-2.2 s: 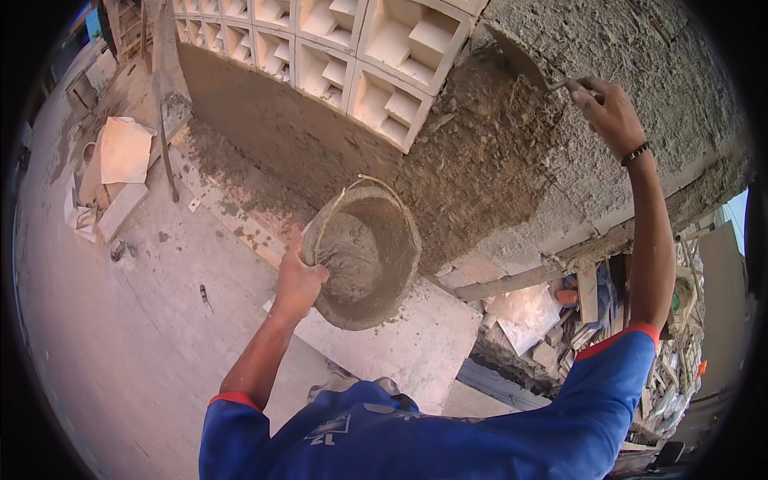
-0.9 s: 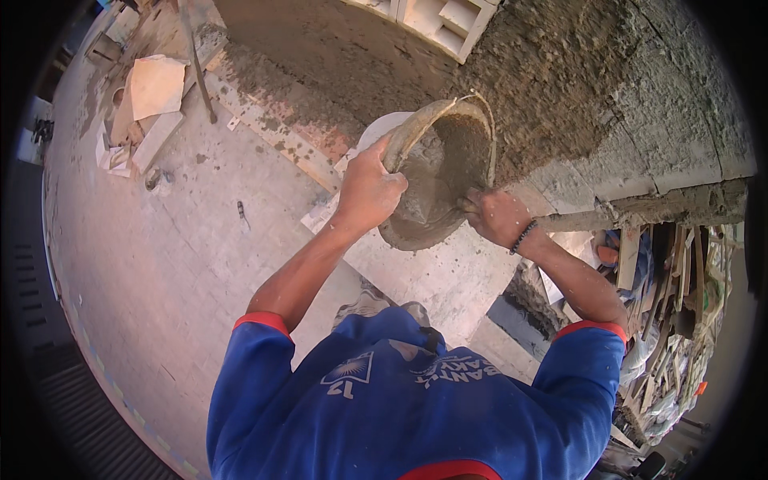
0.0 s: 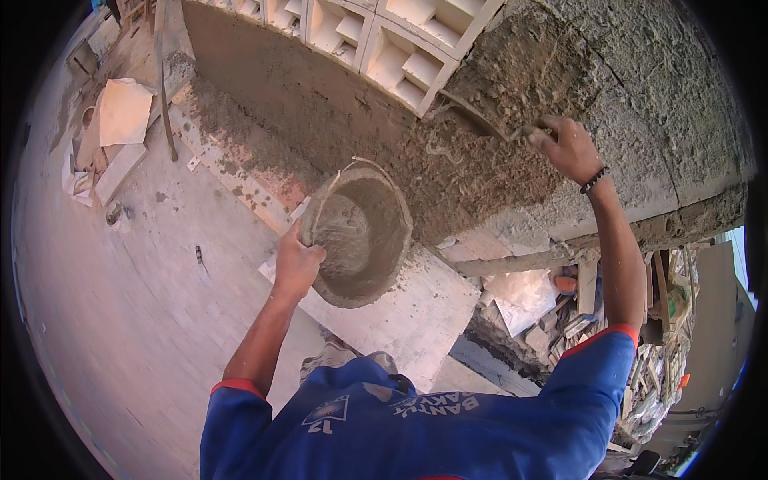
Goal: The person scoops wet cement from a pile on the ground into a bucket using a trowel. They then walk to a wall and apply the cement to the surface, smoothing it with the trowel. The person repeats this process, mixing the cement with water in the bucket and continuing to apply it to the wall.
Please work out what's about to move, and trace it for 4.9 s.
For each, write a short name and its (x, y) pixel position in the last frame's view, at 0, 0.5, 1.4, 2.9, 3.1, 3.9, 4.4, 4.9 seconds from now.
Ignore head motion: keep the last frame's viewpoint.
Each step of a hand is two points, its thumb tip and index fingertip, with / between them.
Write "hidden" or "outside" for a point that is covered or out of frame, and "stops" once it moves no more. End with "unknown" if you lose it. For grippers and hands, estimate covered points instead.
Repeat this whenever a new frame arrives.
cement-coated plastic bucket: (355, 235) (342, 257) (331, 275) (320, 288) (318, 291) (355, 253) (392, 302) (370, 293)
wooden-handled trowel: (490, 124) (461, 178) (539, 93) (463, 174) (481, 158) (386, 258) (388, 315) (388, 299)
left hand: (318, 256)/(321, 215) (309, 277)/(309, 241) (296, 294)/(296, 261) (291, 305)/(288, 275) (289, 308)/(286, 280) (332, 266)/(329, 226) (368, 306)/(369, 269) (337, 315)/(332, 282)
right hand: (536, 135)/(539, 122) (496, 198)/(499, 178) (576, 130)/(582, 112) (503, 203)/(505, 184) (507, 195)/(508, 175) (420, 256)/(418, 243) (402, 325)/(400, 313) (413, 314)/(415, 303)

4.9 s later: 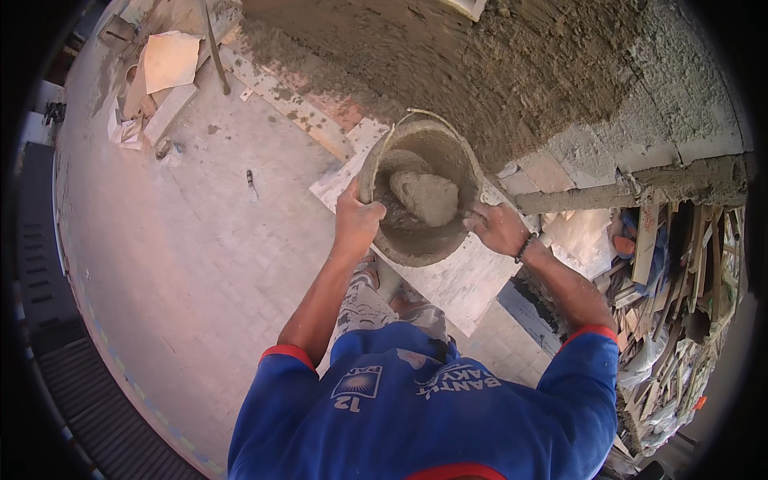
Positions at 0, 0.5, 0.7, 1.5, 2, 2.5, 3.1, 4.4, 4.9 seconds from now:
cement-coated plastic bucket: (421, 188) (333, 191) (323, 197) (354, 164) (353, 163) (332, 172) (346, 160) (328, 162) (342, 160)
wooden-handled trowel: (442, 205) (372, 179) (414, 139) (376, 176) (361, 182) (374, 148) (389, 147) (391, 132) (399, 158)
left hand: (381, 209)/(380, 174) (314, 213)/(310, 197) (305, 217)/(303, 203) (338, 183)/(337, 159) (331, 180)/(330, 161) (312, 188)/(310, 173) (328, 177)/(328, 159) (306, 179)/(305, 163) (318, 178)/(316, 160)
right hand: (468, 225)/(471, 215) (405, 189)/(405, 174) (426, 139)/(430, 135) (394, 175)/(391, 166) (383, 194)/(380, 181) (401, 149)/(400, 142) (411, 158)/(409, 148) (422, 127)/(425, 122) (420, 175)/(422, 176)

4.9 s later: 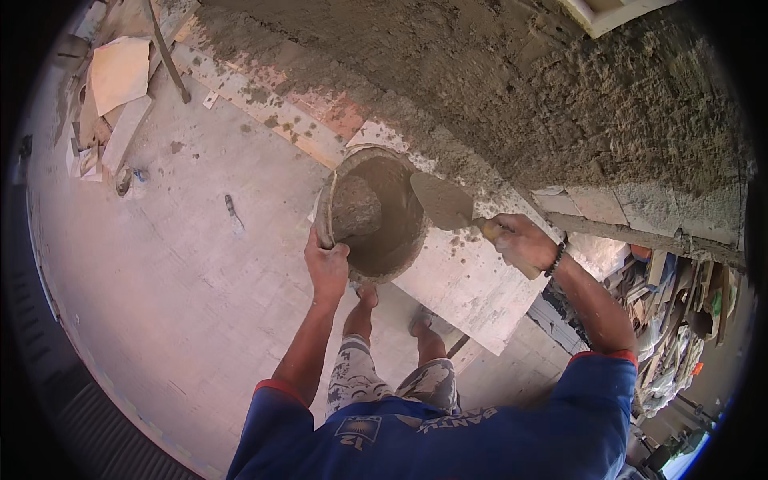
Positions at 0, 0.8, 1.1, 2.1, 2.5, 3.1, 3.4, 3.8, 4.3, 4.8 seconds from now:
cement-coated plastic bucket: (372, 214) (411, 184) (437, 207) (461, 219) (411, 200) (286, 175) (284, 203) (306, 184) (299, 139) (282, 136)
wooden-handled trowel: (458, 211) (387, 201) (431, 228) (467, 220) (405, 216) (337, 163) (441, 49) (376, 175) (293, 158) (303, 131)
left hand: (341, 245)/(332, 215) (348, 223)/(349, 178) (380, 242)/(377, 190) (423, 257)/(420, 199) (360, 241)/(349, 187) (262, 209)/(254, 186) (265, 228)/(259, 208) (283, 219)/(276, 195) (264, 198)/(247, 157) (238, 182)/(225, 135)
right hand: (493, 242)/(490, 238) (439, 255)/(430, 233) (474, 269)/(473, 269) (494, 234)/(494, 215) (440, 246)/(443, 220) (390, 183)/(389, 157) (456, 73)/(462, 67) (404, 201)/(402, 196) (290, 190)/(302, 168) (363, 182)/(341, 159)

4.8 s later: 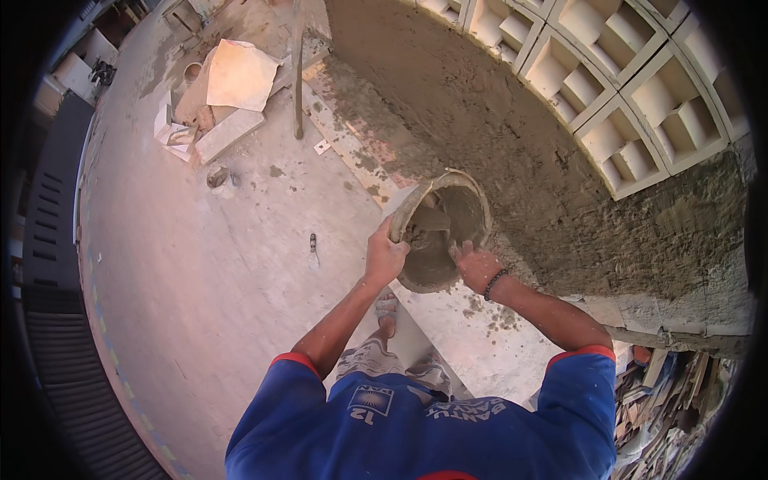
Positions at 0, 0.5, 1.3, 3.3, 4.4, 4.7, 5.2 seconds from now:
cement-coated plastic bucket: (440, 229) (423, 225) (419, 216) (347, 239) (449, 279) (457, 303) (486, 314)
wooden-handled trowel: (439, 226) (429, 266) (416, 242) (423, 215) (444, 293) (474, 286) (490, 308)
left hand: (403, 245)/(403, 213) (395, 241)/(392, 213) (385, 229)/(387, 199) (330, 257)/(325, 240) (418, 302)/(407, 273) (424, 317)/(416, 284) (452, 324)/(451, 293)
right hand: (468, 267)/(457, 250) (455, 282)/(451, 273) (451, 273)/(448, 265) (457, 220)/(457, 212) (444, 315)/(447, 300) (501, 329)/(497, 313) (508, 340)/(507, 331)

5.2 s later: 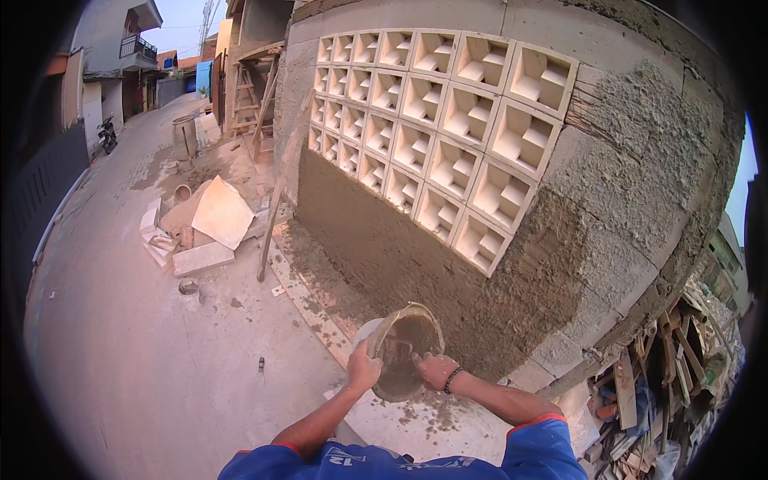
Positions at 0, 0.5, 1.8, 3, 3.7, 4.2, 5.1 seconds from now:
cement-coated plastic bucket: (401, 350) (418, 362) (426, 346) (399, 337) (338, 332) (314, 368) (353, 313)
wooden-handled trowel: (406, 353) (429, 359) (414, 372) (382, 359) (381, 323) (455, 283) (347, 337)
left hand: (377, 359)/(374, 336) (394, 368)/(394, 348) (391, 364)/(391, 340) (369, 354)/(370, 328) (317, 346)/(315, 332) (297, 377)/(294, 366) (327, 331)/(325, 312)
right hand: (426, 376)/(424, 372) (441, 385)/(441, 383) (426, 394)/(426, 392) (395, 374)/(397, 367) (407, 340)/(410, 327) (462, 296)/(467, 290) (370, 355)/(367, 351)

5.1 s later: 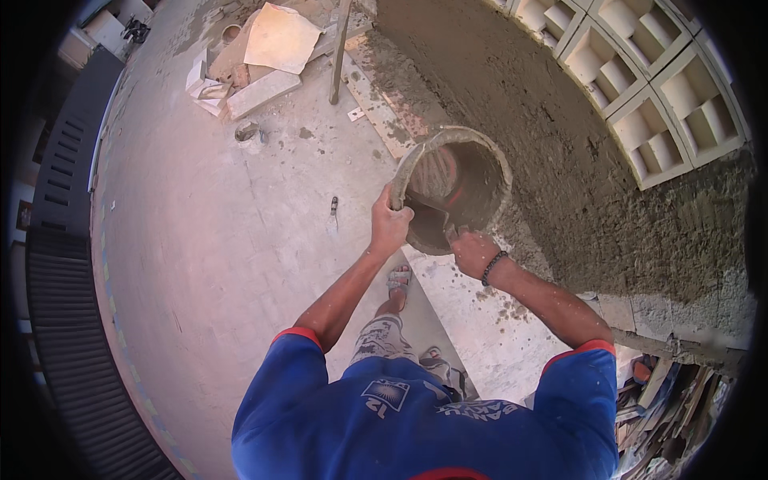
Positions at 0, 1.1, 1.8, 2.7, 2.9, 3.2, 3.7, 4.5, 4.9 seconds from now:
cement-coated plastic bucket: (451, 190) (468, 224) (469, 184) (374, 200) (345, 230) (303, 260) (255, 321) (180, 302) (165, 276)
wooden-handled trowel: (437, 217) (480, 223) (492, 193) (465, 173) (453, 182) (576, 134) (457, 340) (266, 236) (253, 262)
left hand: (409, 215)/(408, 183) (434, 242)/(438, 209) (432, 221)/(439, 180) (346, 215)/(342, 197) (322, 240)/(318, 226) (284, 270)/(277, 259) (245, 334)/(247, 332) (175, 313)/(180, 309) (162, 293)/(165, 293)
right hand: (464, 251)/(461, 241) (491, 259)/(492, 252) (503, 216)/(506, 208) (496, 205)/(502, 184) (500, 195)/(499, 182) (584, 162)/(592, 161) (463, 359)/(470, 359) (265, 267)/(280, 263) (250, 279)/(255, 282)

